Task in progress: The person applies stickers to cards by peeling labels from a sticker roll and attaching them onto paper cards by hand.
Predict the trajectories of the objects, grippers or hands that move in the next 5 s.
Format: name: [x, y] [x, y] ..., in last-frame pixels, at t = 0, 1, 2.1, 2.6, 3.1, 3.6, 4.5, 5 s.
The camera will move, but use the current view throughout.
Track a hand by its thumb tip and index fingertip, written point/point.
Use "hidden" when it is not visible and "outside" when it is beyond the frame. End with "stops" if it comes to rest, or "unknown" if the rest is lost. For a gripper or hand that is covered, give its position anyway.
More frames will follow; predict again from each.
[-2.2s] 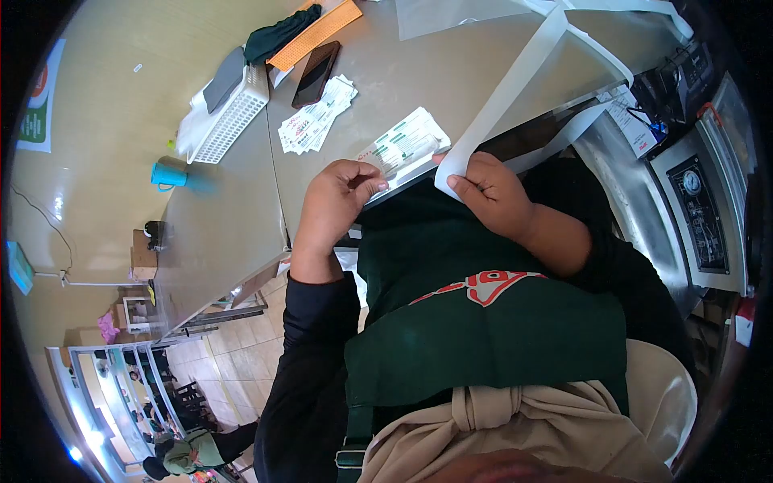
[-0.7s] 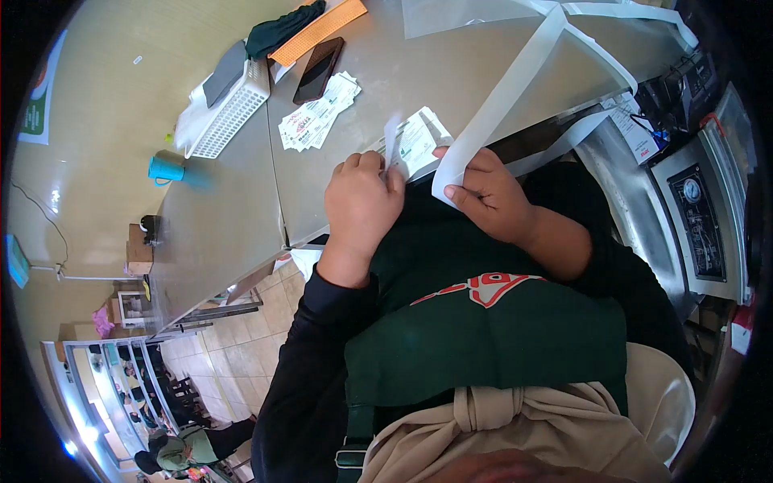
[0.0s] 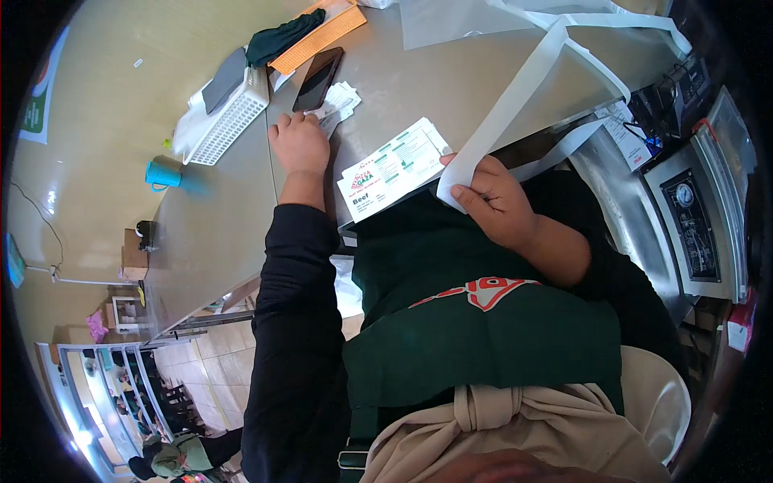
long white sticker strip: [519, 92] [589, 160] [575, 297] [576, 237] [547, 133] [647, 149] [634, 38] [628, 22]
left hand: [313, 126]/[311, 124] [456, 248]/[456, 241] [401, 237]/[411, 222] [370, 333]/[395, 288] [181, 251]/[175, 233] [420, 260]/[434, 237] [444, 182]/[437, 134] [444, 182]/[436, 133]
right hand: [457, 192]/[448, 181] [669, 97]/[636, 72] [665, 156]/[650, 178] unknown

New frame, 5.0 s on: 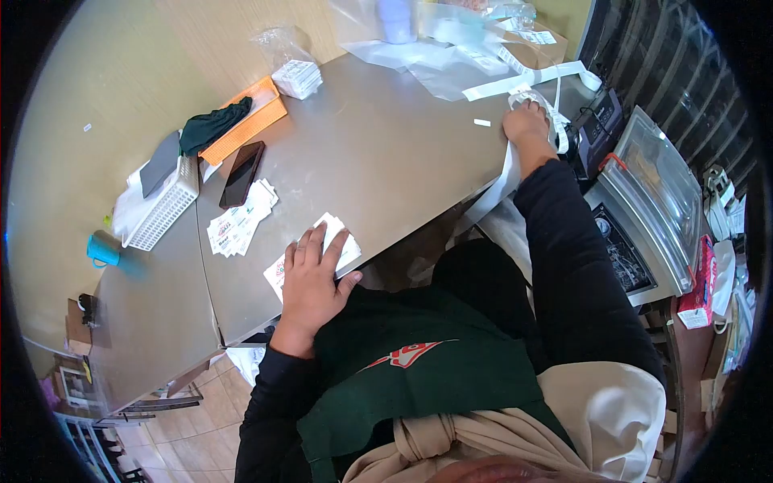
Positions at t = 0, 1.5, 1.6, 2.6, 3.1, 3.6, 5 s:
long white sticker strip: [531, 82] [515, 134] [500, 134] [508, 154] [509, 172] [490, 171] [449, 197]
stack of printed cards: [313, 257] [287, 222] [292, 210] [363, 272] [343, 257] [323, 229] [300, 256]
printed paper card: hidden [407, 184] [383, 198] hidden hidden hidden hidden
printed paper card: hidden hidden hidden [362, 278] [340, 268] [322, 230] [299, 257]
left hand: [355, 275]/[343, 232] [278, 267]/[270, 234] [281, 259]/[275, 223] [338, 302]/[345, 267] [311, 276]/[301, 246] [301, 246]/[287, 232] [278, 265]/[252, 246]
right hand: [510, 110]/[524, 104] [438, 235]/[422, 209] [418, 250]/[400, 225] [407, 270]/[376, 264] [404, 261]/[368, 253] [372, 235]/[355, 232] [367, 325]/[351, 324]

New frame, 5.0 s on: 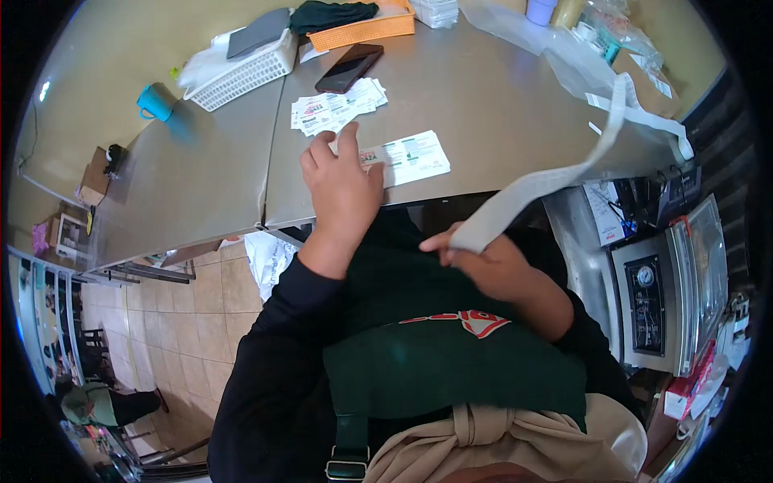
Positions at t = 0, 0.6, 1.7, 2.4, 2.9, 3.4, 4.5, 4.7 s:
long white sticker strip: [580, 169] [525, 149] [538, 101] [512, 100] stops
small white sticker: hidden hidden [474, 233] [397, 156] hidden hidden hidden hidden
left hand: [374, 160]/[356, 129] [462, 221]/[467, 222] [452, 239]/[461, 228] [393, 164]/[388, 168] [404, 168]/[384, 169] [377, 174]/[351, 149] [365, 158]/[356, 151] [374, 175]/[360, 166]
right hand: [450, 255]/[430, 249] [501, 189]/[459, 214] [478, 214]/[468, 227] [452, 181]/[452, 182] [451, 175]/[452, 182] [457, 174]/[454, 184] [437, 185]/[433, 177] [437, 186]/[432, 179]

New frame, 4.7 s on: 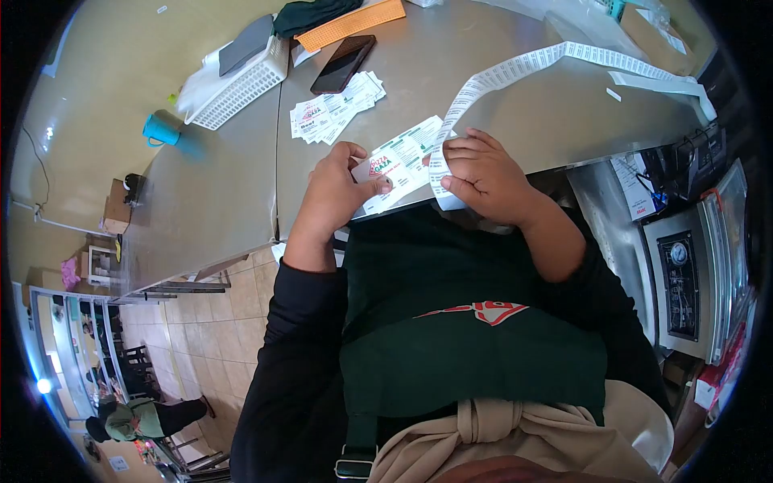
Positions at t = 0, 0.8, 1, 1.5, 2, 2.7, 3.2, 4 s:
printed paper card: [400, 161] [401, 159] [399, 160] [375, 136] [341, 108] stops
small white sticker: hidden hidden hidden hidden hidden hidden [458, 169] [404, 158]
left hand: [380, 176]/[365, 168] [360, 161]/[359, 153] [357, 151]/[359, 149] [319, 137]/[321, 144] [302, 108]/[303, 117] [415, 151]/[413, 152] [451, 183]/[446, 168] [404, 163]/[398, 173]
right hand: [447, 182]/[442, 173] [447, 185]/[444, 177] [447, 186]/[444, 177] [449, 186]/[445, 179] [449, 187]/[446, 180] [457, 160]/[445, 165] [462, 147]/[452, 165] [453, 166]/[467, 178]

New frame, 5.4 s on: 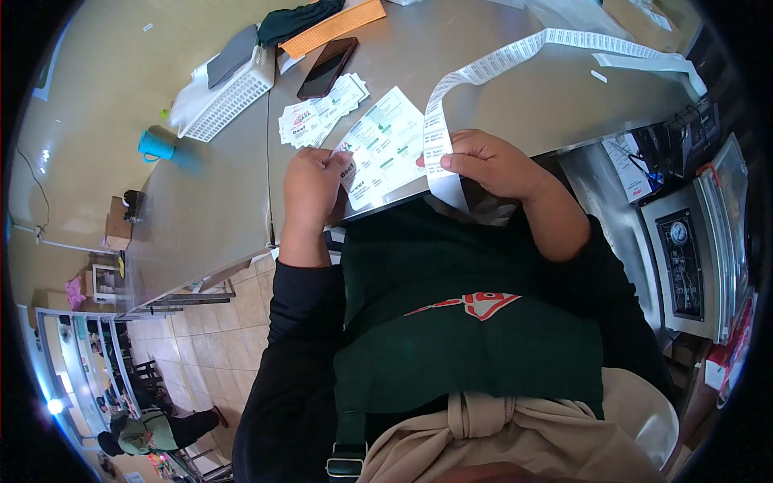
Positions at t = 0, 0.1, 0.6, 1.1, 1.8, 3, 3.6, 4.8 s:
printed paper card: [379, 135] [379, 134] [341, 104] [326, 106] stops
printed paper card: [393, 171] [393, 171] [393, 171] [393, 171] [393, 171] [393, 171] [393, 171] [377, 135]
small white sticker: hidden hidden hidden hidden [446, 160] [395, 160] hidden hidden
left hand: [345, 160]/[333, 159] [336, 153]/[327, 152] [307, 111]/[304, 120] [284, 89]/[267, 94] [440, 173]/[435, 157] [384, 162]/[374, 167] [390, 161]/[364, 150] [331, 147]/[333, 149]
right hand: [443, 160]/[455, 174] [442, 162]/[455, 174] [441, 166]/[459, 173] [445, 147]/[438, 158] [450, 143]/[444, 160] [438, 165]/[440, 168] [440, 165]/[440, 167] [439, 175]/[439, 175]

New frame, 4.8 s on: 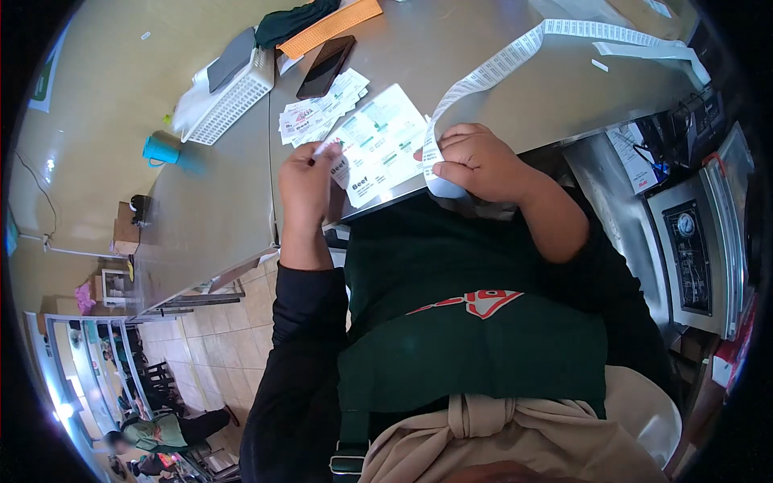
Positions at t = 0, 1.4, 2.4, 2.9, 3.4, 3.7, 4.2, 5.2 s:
printed paper card: [372, 133] [323, 108] [323, 108] [323, 108] [323, 108] [323, 108] [323, 108] hidden
printed paper card: [388, 170] [388, 170] [388, 170] [388, 170] [388, 170] [388, 170] [384, 160] [324, 111]
small white sticker: hidden hidden [447, 158] [405, 150] [395, 161] hidden hidden hidden
left hand: [330, 146]/[333, 148] [415, 188]/[398, 140] [439, 169]/[432, 152] [388, 159]/[386, 158] [377, 160]/[373, 164] [392, 160]/[373, 170] [370, 190]/[337, 161] [301, 122]/[295, 126]
right hand: [438, 170]/[439, 170] [441, 165]/[439, 168] [450, 144]/[443, 155] [447, 144]/[453, 161] [439, 167]/[449, 170] [440, 168]/[451, 173] [443, 168]/[447, 171] [447, 174]/[441, 171]

